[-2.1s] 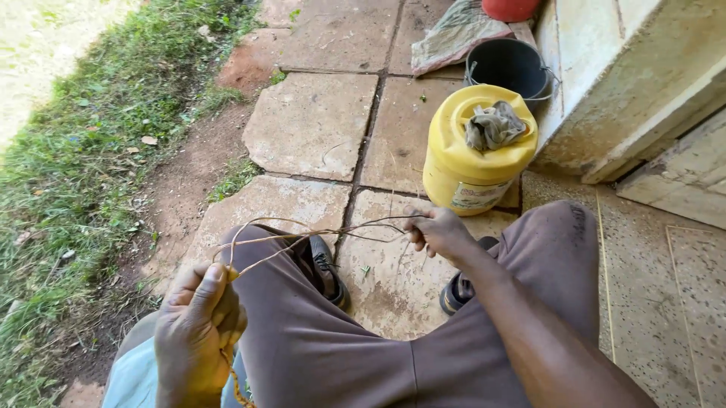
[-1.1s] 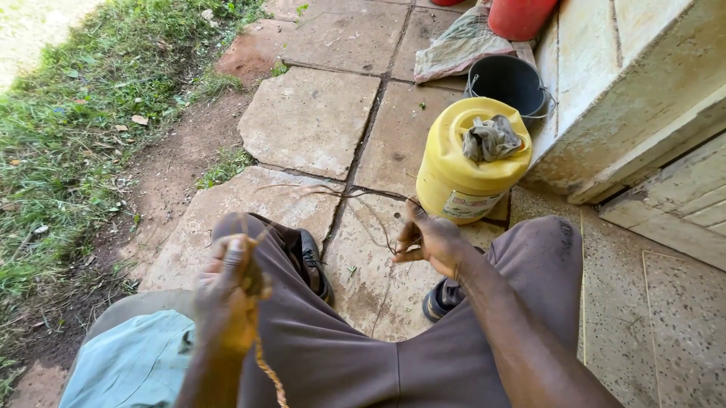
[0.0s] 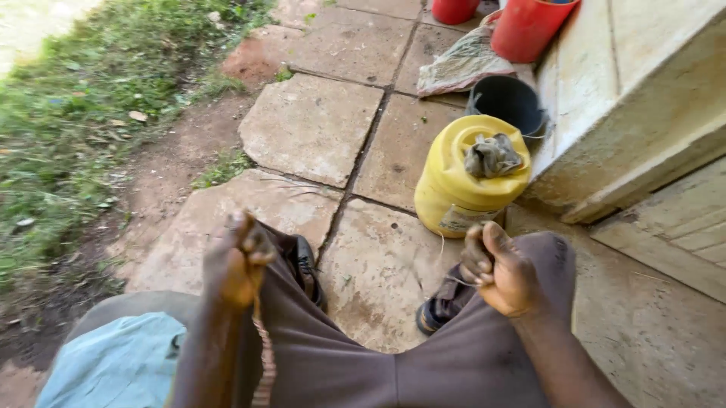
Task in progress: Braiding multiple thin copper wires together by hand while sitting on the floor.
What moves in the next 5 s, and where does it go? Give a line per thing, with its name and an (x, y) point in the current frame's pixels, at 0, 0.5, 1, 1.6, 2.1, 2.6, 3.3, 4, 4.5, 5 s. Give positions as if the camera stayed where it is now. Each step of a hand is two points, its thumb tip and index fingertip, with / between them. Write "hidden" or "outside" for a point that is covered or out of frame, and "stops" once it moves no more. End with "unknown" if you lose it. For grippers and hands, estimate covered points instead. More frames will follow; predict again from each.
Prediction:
partly braided copper wires: (255, 221) (343, 208) (317, 224) (310, 225) (315, 207) (308, 219) (380, 249) (343, 228) (341, 218) (331, 237)
left hand: (236, 210)/(241, 224) (327, 225)/(344, 224) (406, 251)/(416, 239) (378, 240)/(386, 248) (371, 236)/(376, 246) (373, 234)/(380, 241) (392, 275)/(398, 255) (397, 258)/(397, 234) (396, 259)/(398, 232) (381, 259)/(386, 231)
right hand: (494, 224)/(470, 232) (493, 224)/(462, 214) (518, 205)/(484, 192) (382, 280)/(376, 277) (622, 189)/(602, 177) (437, 255)/(430, 224) (417, 226)/(409, 240) (383, 260)/(379, 251) (433, 217)/(428, 213) (412, 227)/(400, 231)

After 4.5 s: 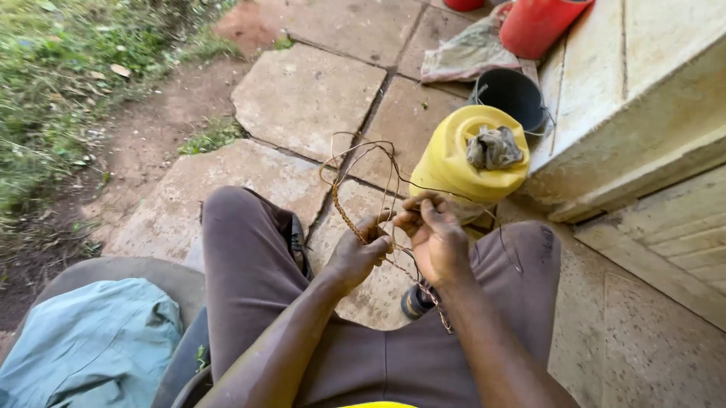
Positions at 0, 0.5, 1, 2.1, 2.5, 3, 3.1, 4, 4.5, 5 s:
partly braided copper wires: (336, 195) (324, 213) (370, 238) (411, 204) (404, 219) (409, 262) (397, 268) (435, 276) (452, 272) (489, 258)
left hand: (388, 240)/(391, 214) (372, 239)/(379, 212) (376, 271)/(386, 264) (372, 240)/(384, 220) (360, 279)/(373, 270) (349, 329)/(356, 318) (335, 262)/(345, 278) (374, 210)/(378, 212) (381, 218)/(390, 208) (330, 197)/(318, 202)
right hand: (429, 201)/(424, 197) (408, 210)/(395, 212) (541, 155)/(535, 168) (420, 203)/(432, 190) (437, 196)/(420, 180) (432, 196)/(413, 181) (424, 201)/(403, 179) (411, 217)/(402, 224) (419, 221)/(409, 220) (480, 207)/(466, 204)

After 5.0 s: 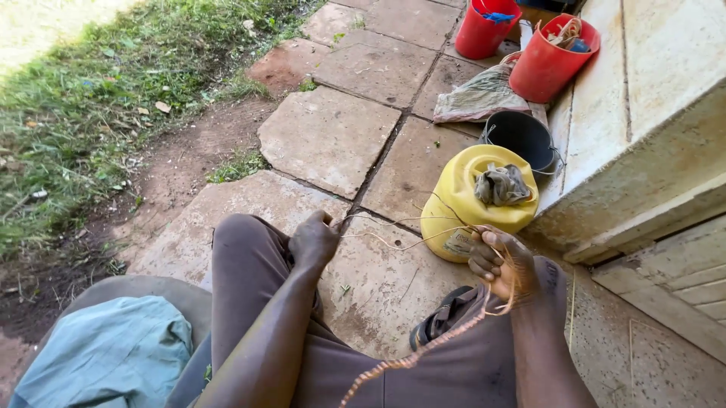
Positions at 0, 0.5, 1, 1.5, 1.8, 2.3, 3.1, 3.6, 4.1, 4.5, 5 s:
partly braided copper wires: (499, 289) (507, 276) (494, 279) (492, 288) (489, 285) (478, 288) (488, 284) (469, 270) (460, 279) (454, 287) (455, 286)
left hand: (345, 223)/(334, 228) (269, 176)/(246, 165) (429, 212)/(440, 203) (420, 230)/(426, 232) (401, 264)/(414, 255) (370, 201)/(358, 203) (259, 178)/(256, 173) (210, 203)/(195, 176) (381, 227)/(383, 227) (408, 246)/(403, 240) (405, 238)/(406, 239)
right hand: (488, 237)/(475, 233) (513, 225)/(502, 218) (483, 231)/(475, 228) (456, 247)/(450, 244) (460, 241)/(454, 237) (447, 248)/(441, 246) (471, 243)/(465, 248) (458, 226)/(453, 229) (443, 229)/(437, 238) (434, 239)/(425, 244) (420, 272)/(412, 269)

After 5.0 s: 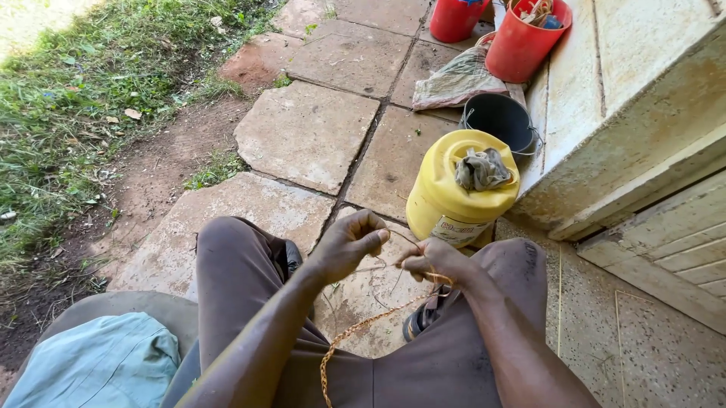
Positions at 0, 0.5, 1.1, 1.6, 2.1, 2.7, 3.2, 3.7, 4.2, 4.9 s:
partly braided copper wires: (440, 279) (452, 264) (415, 262) (416, 260) (309, 261) (316, 226) (336, 238) (350, 235) (375, 263) (396, 272)
left hand: (385, 235)/(387, 235) (242, 148)/(232, 147) (407, 274)/(409, 278) (403, 278)/(403, 288) (297, 282)/(307, 298) (308, 232)/(321, 237) (326, 238)/(338, 233) (349, 238)/(351, 234) (371, 265)/(377, 264) (385, 280)/(388, 286)
right hand: (405, 266)/(396, 265) (436, 236)/(432, 239) (406, 228)/(401, 223) (435, 218)/(430, 219) (563, 208)/(568, 200) (551, 189)/(557, 186) (369, 232)/(367, 222) (416, 229)/(406, 260) (369, 246)/(383, 261) (401, 192)/(388, 191)

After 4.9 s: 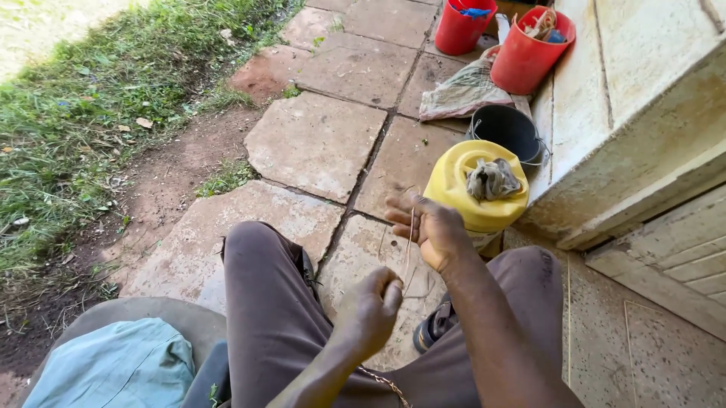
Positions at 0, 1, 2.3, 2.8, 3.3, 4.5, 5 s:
partly braided copper wires: (407, 278) (427, 343) (310, 305) (361, 317) (518, 323) (364, 372) (325, 397)
left hand: (397, 285)/(400, 291) (371, 391)/(377, 387) (260, 348)/(269, 358) unknown
right hand: (412, 199)/(399, 197) (645, 148)/(657, 153) unknown

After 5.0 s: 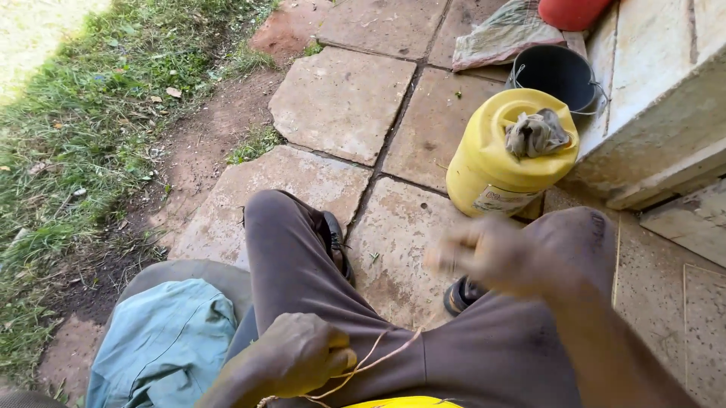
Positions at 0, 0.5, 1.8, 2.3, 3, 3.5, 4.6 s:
partly braided copper wires: (363, 365) (358, 358) (369, 293) (312, 296) (407, 256) (410, 275) (399, 263)
left hand: (346, 353)/(325, 363) (359, 342)/(376, 322) (362, 284)/(365, 298) (304, 297)/(318, 282) (398, 258)/(406, 236) (408, 294)/(415, 283) (395, 261)/(404, 257)
right hand: (434, 261)/(465, 274) (387, 323)/(387, 333) (440, 205)/(430, 208) (413, 251)/(387, 267) (430, 253)/(428, 262) (418, 254)/(420, 265) (416, 254)/(405, 243)

